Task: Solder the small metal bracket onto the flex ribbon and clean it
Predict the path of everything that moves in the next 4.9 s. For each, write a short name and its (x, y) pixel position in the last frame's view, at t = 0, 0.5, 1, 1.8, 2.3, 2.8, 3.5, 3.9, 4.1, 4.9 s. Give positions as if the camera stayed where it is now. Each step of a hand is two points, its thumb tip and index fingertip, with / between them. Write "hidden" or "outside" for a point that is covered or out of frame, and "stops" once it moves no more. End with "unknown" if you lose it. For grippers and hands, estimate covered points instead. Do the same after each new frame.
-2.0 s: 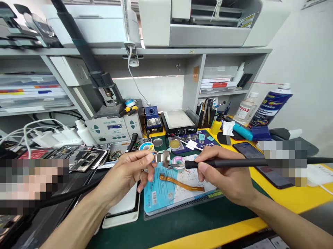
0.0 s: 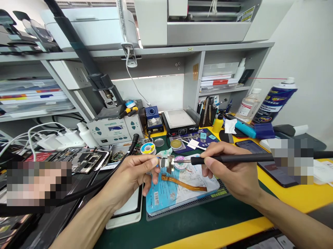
black soldering iron: (226, 158) (227, 159) (226, 161) (239, 173) (225, 168) (217, 186) (215, 190) stops
small flex piece with metal bracket: (166, 163) (166, 163) (164, 162) (158, 169) (159, 176) (159, 178) stops
left hand: (160, 160)/(162, 171) (161, 160)/(161, 172) (158, 160)/(156, 172) (161, 168)/(161, 175) (163, 171)/(164, 181) (165, 177)/(151, 189) (165, 176)/(152, 190) (164, 175)/(157, 189) stops
right hand: (205, 157)/(204, 161) (204, 157)/(203, 160) (205, 160)/(204, 165) (204, 173)/(206, 169) (201, 174)/(200, 170) (204, 183)/(199, 191) (205, 182)/(194, 195) (204, 184)/(194, 198) (204, 186)/(194, 200) (205, 184)/(197, 203)

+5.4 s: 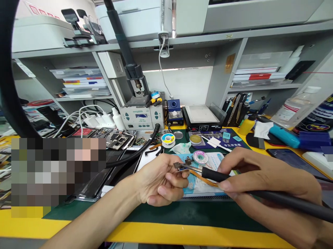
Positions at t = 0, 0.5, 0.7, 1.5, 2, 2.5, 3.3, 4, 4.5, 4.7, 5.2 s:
black soldering iron: (247, 190) (252, 184) (253, 184) (252, 181) (251, 176) (270, 145) (297, 173) (267, 159) (279, 158) (277, 158) (290, 158)
small flex piece with metal bracket: (182, 166) (178, 160) (179, 161) (180, 163) (179, 163) (164, 139) (168, 139) (175, 140) (177, 140) (178, 140) (180, 140)
white and green cleaning cloth: (182, 147) (182, 147) (182, 147) (182, 147) (182, 147) (182, 147) (182, 147) (182, 147) (182, 147) (185, 147) (189, 144)
left hand: (185, 166)/(183, 173) (183, 161)/(181, 169) (184, 161)/(181, 169) (180, 164)/(172, 168) (180, 164)/(171, 167) (163, 132)/(159, 144) (170, 138)/(170, 144) (175, 142)/(172, 146) (186, 143)/(185, 135) (187, 148)/(185, 140) (182, 138)/(176, 148)
right hand: (231, 181)/(222, 192) (236, 179)/(225, 186) (236, 178)/(224, 186) (231, 175)/(223, 183) (228, 175)/(223, 182) (235, 137)/(231, 136) (244, 153)/(241, 150) (231, 145)/(226, 140) (245, 143)/(235, 137) (245, 144)/(235, 137) (259, 142)/(248, 138)

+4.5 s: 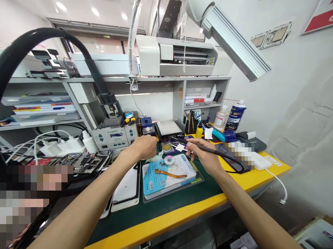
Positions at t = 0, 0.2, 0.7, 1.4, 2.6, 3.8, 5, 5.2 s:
black soldering iron: (204, 148) (204, 148) (208, 147) (181, 147) (181, 161) (185, 152) (186, 156) (186, 148)
small flex piece with metal bracket: (149, 150) (150, 150) (151, 150) (149, 154) (154, 158) (152, 156) (150, 155) (145, 152)
white and green cleaning cloth: (156, 157) (159, 156) (159, 152) (158, 151) (160, 151) (159, 148) (157, 150) (150, 148)
left hand: (158, 152)/(157, 146) (159, 155)/(158, 150) (152, 148)/(149, 156) (146, 155)/(148, 162) (151, 159)/(153, 165) (148, 159)/(151, 165) (147, 157)/(150, 166) (143, 155)/(145, 161)
right hand: (188, 143)/(185, 141) (188, 144)/(186, 141) (194, 141)/(191, 140) (162, 148)/(162, 143) (164, 155)/(163, 151) (170, 149)/(174, 142) (166, 153)/(170, 144) (179, 146)/(176, 142)

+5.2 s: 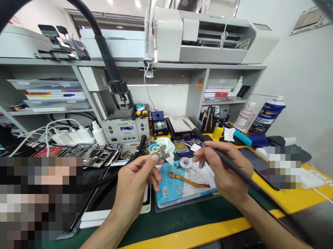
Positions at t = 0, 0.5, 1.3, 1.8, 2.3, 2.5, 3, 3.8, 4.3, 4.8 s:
black soldering iron: (221, 155) (214, 159) (214, 158) (214, 158) (215, 158) (215, 159) (219, 157) (212, 163) (199, 166) (207, 162)
small flex piece with metal bracket: (162, 153) (158, 155) (160, 154) (160, 154) (160, 153) (160, 153) (160, 153) (172, 160) stops
white and green cleaning cloth: (167, 147) (165, 148) (165, 145) (165, 145) (165, 144) (165, 143) (165, 145) (178, 151) (176, 147) (176, 151)
left hand: (159, 156)/(161, 163) (153, 156)/(156, 163) (160, 159)/(160, 162) (160, 159)/(161, 164) (160, 159)/(161, 164) (160, 159)/(160, 163) (159, 158)/(159, 163) (171, 166)/(169, 169) (170, 167)/(171, 169) (168, 166)/(171, 171)
right hand: (208, 150)/(205, 145) (202, 155)/(201, 156) (201, 153)/(200, 154) (201, 153)/(199, 155) (201, 153)/(199, 155) (200, 154)/(199, 155) (208, 150)/(205, 151) (186, 155)/(187, 144) (182, 161)/(182, 153) (187, 152)/(189, 146)

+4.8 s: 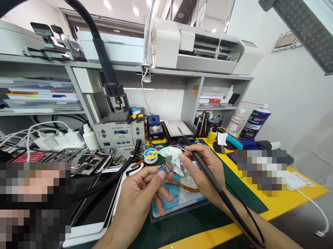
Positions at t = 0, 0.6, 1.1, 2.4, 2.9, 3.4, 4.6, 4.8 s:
black soldering iron: (204, 167) (207, 163) (207, 163) (208, 158) (206, 164) (204, 165) (213, 157) (202, 167)
small flex piece with metal bracket: (168, 166) (167, 165) (166, 163) (155, 174) (156, 181) (156, 182) (154, 168) (156, 166)
white and green cleaning cloth: (173, 156) (175, 155) (177, 157) (159, 187) (158, 195) (156, 198) (161, 178) (164, 174)
left hand: (165, 171)/(167, 177) (164, 170)/(167, 175) (163, 168)/(167, 170) (154, 162)/(153, 171) (157, 168)/(157, 172) (159, 169)/(157, 175) (151, 159)/(151, 166) (153, 160)/(151, 163)
right hand: (184, 157)/(186, 151) (188, 155)/(190, 149) (188, 157)/(191, 151) (195, 158)/(196, 160) (189, 165)/(191, 170) (186, 166)/(189, 172) (196, 148)/(189, 145) (179, 168)/(176, 154)

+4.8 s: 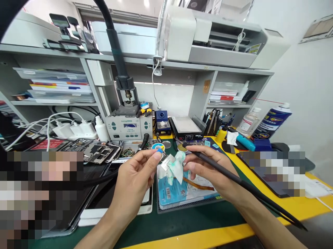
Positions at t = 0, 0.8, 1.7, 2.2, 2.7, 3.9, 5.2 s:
black soldering iron: (214, 165) (210, 167) (215, 167) (209, 171) (215, 172) (217, 166) (230, 161)
small flex piece with metal bracket: (166, 160) (177, 164) (176, 162) (177, 161) (175, 160) (175, 159) (180, 168)
white and green cleaning cloth: (174, 168) (185, 167) (184, 168) (182, 165) (183, 165) (187, 161) (200, 158)
left hand: (164, 153)/(160, 156) (179, 166)/(172, 166) (173, 160)/(167, 162) (175, 164)/(165, 167) (175, 162)/(165, 156) (171, 160)/(168, 160) (180, 176)/(180, 164)
right hand: (190, 163)/(186, 150) (186, 159)/(189, 153) (193, 158)/(195, 152) (189, 165)/(191, 156) (192, 164)/(197, 153) (197, 156)/(200, 148) (205, 153)/(208, 147)

